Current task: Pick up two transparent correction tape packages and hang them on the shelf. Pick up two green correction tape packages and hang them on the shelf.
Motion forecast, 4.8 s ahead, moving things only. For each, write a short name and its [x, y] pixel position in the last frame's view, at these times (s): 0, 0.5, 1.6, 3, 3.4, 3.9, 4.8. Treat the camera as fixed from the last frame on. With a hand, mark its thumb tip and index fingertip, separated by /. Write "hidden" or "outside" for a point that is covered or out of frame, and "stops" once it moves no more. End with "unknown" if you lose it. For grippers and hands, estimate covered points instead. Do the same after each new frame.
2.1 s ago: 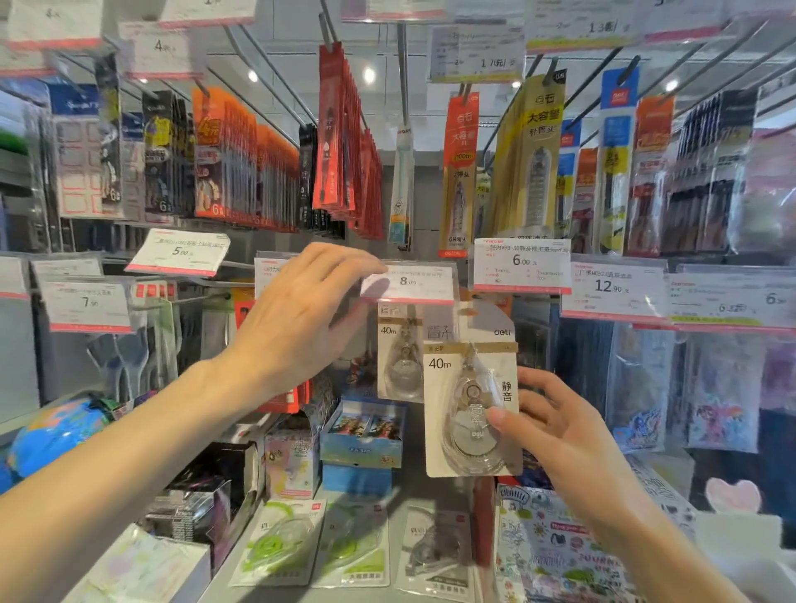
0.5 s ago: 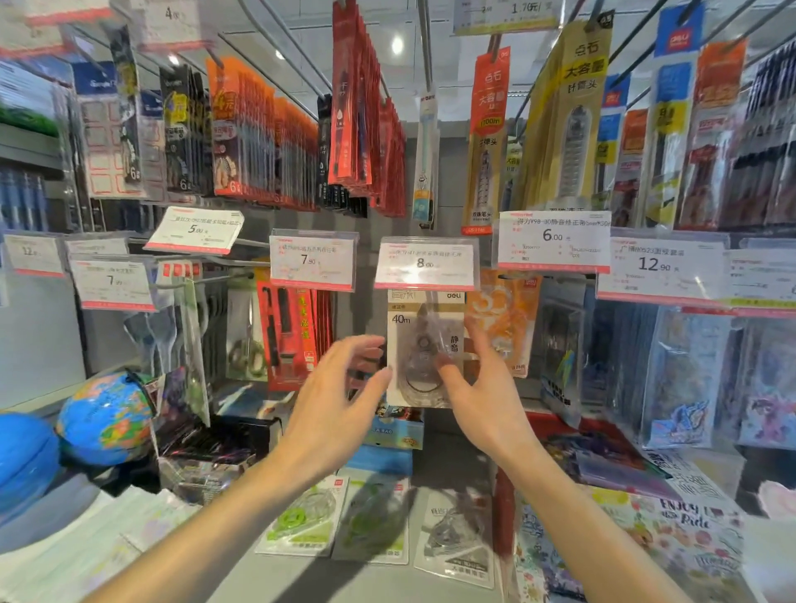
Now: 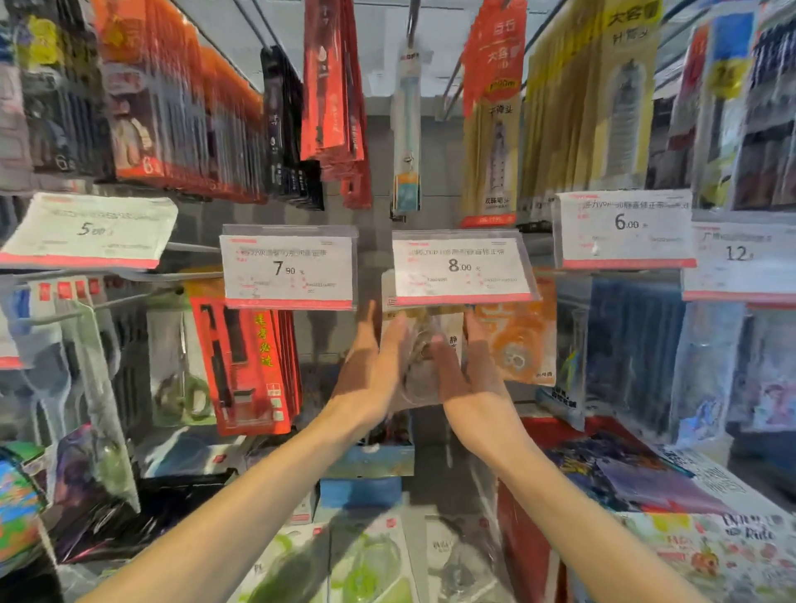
green correction tape pack: [371, 562] [371, 562] [371, 562] [369, 578] [372, 578] [372, 578] [327, 516]
left hand: [401, 307]/[366, 289] [409, 301]/[379, 292] [307, 510]/[303, 493] [347, 531]/[354, 514] [342, 525]/[360, 511] [338, 534]/[362, 511] [317, 523]/[319, 453]
right hand: [433, 333]/[467, 300] [462, 350]/[458, 348] [494, 497]/[481, 487] [350, 568]/[391, 567] [348, 571]/[391, 565] [342, 574]/[388, 537] [390, 495]/[371, 478]

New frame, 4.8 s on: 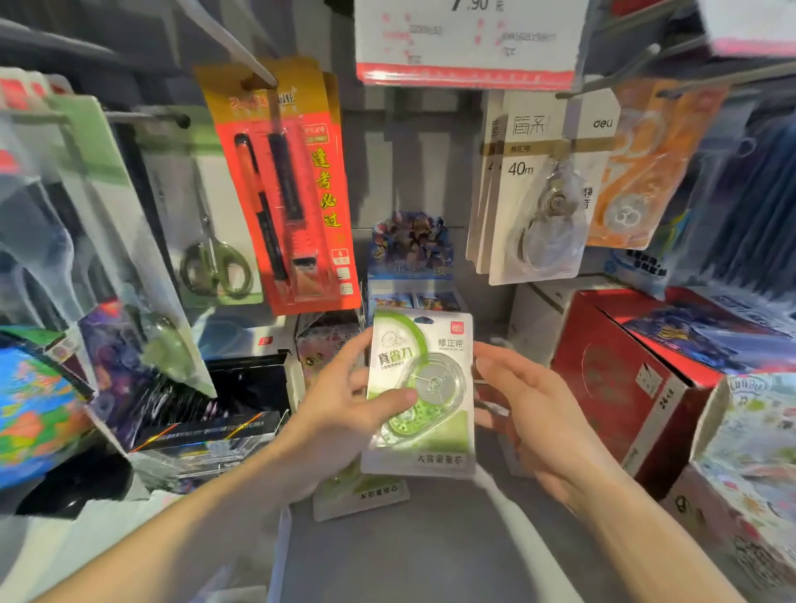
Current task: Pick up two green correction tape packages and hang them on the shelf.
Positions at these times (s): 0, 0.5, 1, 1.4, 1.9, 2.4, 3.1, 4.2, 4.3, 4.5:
green correction tape pack: [420, 392] [317, 421] [314, 426] [332, 420] [338, 425] [346, 426] [402, 332] hidden hidden hidden
green correction tape pack: [358, 489] [355, 489] [366, 485] [421, 494] [416, 482] [454, 460] outside hidden hidden hidden
7.90 price tag: [470, 31] [470, 31] [470, 31] [470, 31] [470, 31] [470, 31] [470, 31] outside outside outside
left hand: [417, 399]/[396, 329] [320, 415]/[308, 333] [320, 412]/[312, 343] [336, 412]/[330, 338] [338, 418]/[317, 342] [347, 427]/[331, 347] [382, 358]/[335, 234] unknown
right hand: [479, 369]/[455, 353] [387, 497]/[374, 463] [354, 495]/[350, 436] [417, 492]/[419, 441] [404, 532]/[425, 440] [466, 464]/[490, 401] [652, 385]/[694, 285] [600, 280]/[636, 199] [570, 253]/[603, 194] [519, 191]/[556, 156]

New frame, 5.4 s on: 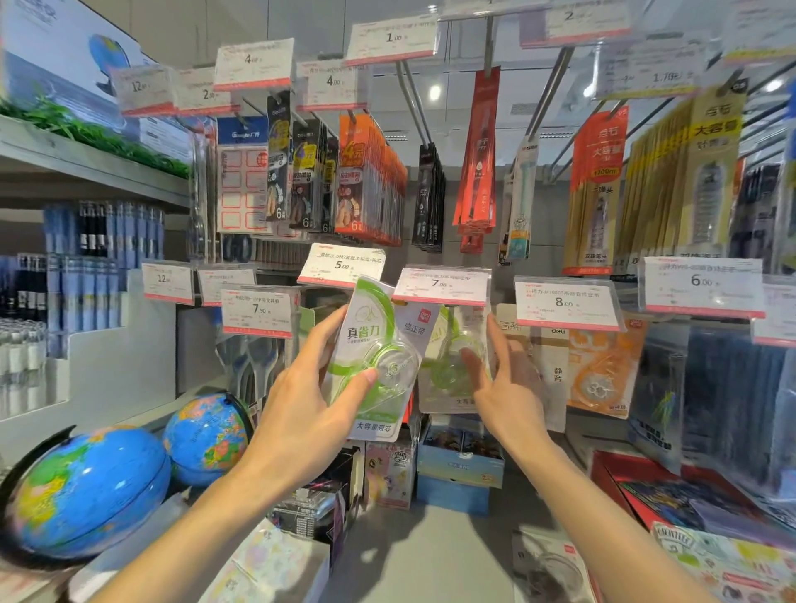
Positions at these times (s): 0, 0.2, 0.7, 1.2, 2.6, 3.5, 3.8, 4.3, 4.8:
green correction tape pack: [377, 361] [374, 368] [430, 412] [501, 421] [448, 360] [448, 355] [450, 354] [442, 358] [449, 343]
green correction tape pack: [453, 358] [441, 356] [465, 340] [465, 340] hidden hidden hidden hidden hidden
left hand: [374, 375]/[356, 305] [374, 382]/[354, 313] [418, 422]/[402, 367] [420, 372]/[418, 333] [404, 294]/[409, 276] unknown
right hand: [465, 344]/[489, 318] [463, 340]/[486, 318] [486, 400]/[475, 394] [533, 420]/[541, 390] [471, 351]/[475, 356] [459, 346]/[477, 320] [454, 347]/[475, 319] [462, 364]/[476, 343] [519, 460]/[517, 450]

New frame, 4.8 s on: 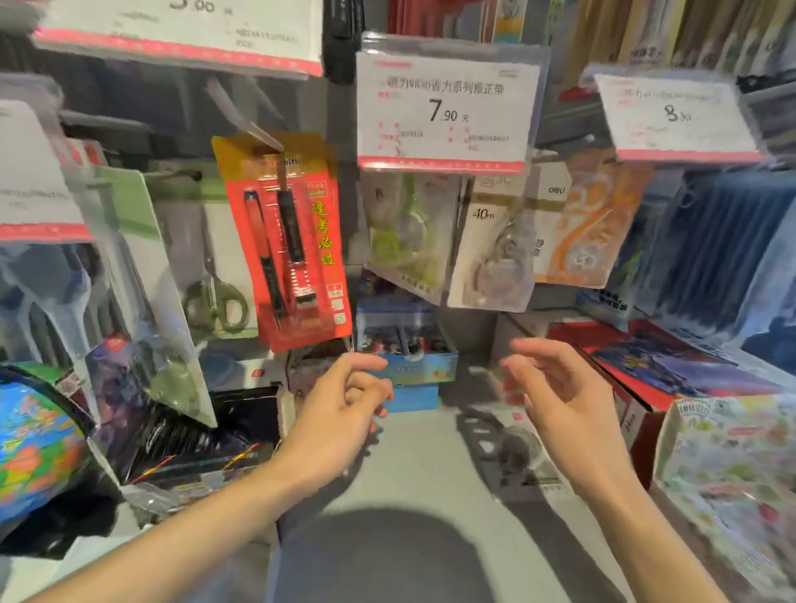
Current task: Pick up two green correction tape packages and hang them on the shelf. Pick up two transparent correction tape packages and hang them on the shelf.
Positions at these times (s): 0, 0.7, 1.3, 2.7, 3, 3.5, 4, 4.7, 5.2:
gray transparent correction tape pack: [520, 453] [501, 452] [502, 446] [542, 337] [570, 330] [492, 253] [452, 237] [424, 244] [419, 241]
7.90 price tag: [448, 108] [448, 108] [448, 108] [448, 108] [448, 108] [454, 45] [478, 44] [427, 128] [427, 128]
left hand: [380, 386]/[385, 371] [472, 420]/[479, 408] [479, 416]/[484, 401] [426, 245]/[406, 201] [460, 225]/[397, 151] [406, 156]/[407, 60] [396, 176]/[410, 78] [399, 238]/[350, 165] [410, 207]/[370, 144]
right hand: [513, 362]/[509, 351] [481, 459]/[512, 438] [497, 454]/[521, 411] [561, 347]/[576, 297] [581, 335]/[608, 282] [507, 243]/[525, 222] [467, 225]/[498, 183] [441, 259]/[484, 182] [434, 224]/[453, 183]

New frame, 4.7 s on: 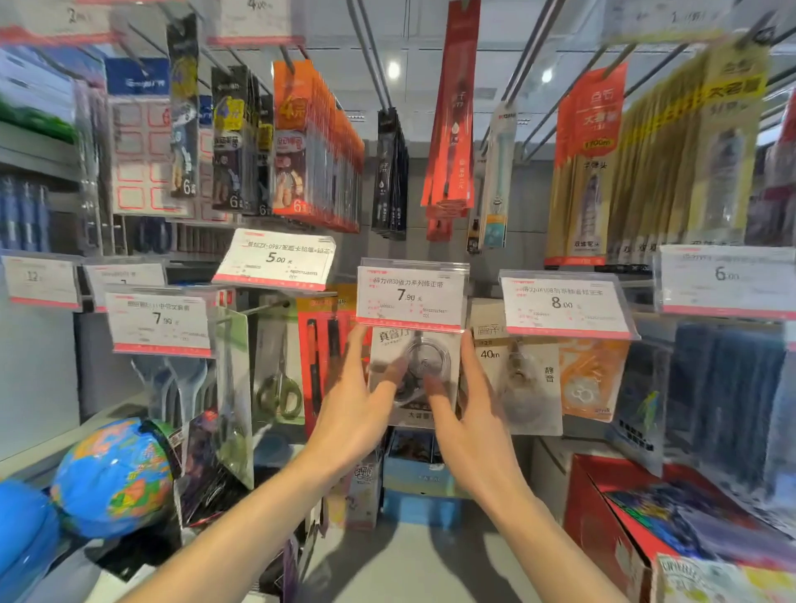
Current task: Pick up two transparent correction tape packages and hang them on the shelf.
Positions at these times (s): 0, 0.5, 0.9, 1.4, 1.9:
left hand: [401, 361]/[373, 309] [415, 338]/[390, 294] [420, 337]/[382, 302] [401, 342]/[375, 314] [384, 360]/[368, 323]
right hand: [432, 380]/[469, 325] [432, 352]/[459, 319] [437, 348]/[451, 322] [449, 351]/[464, 327] [454, 395]/[460, 368]

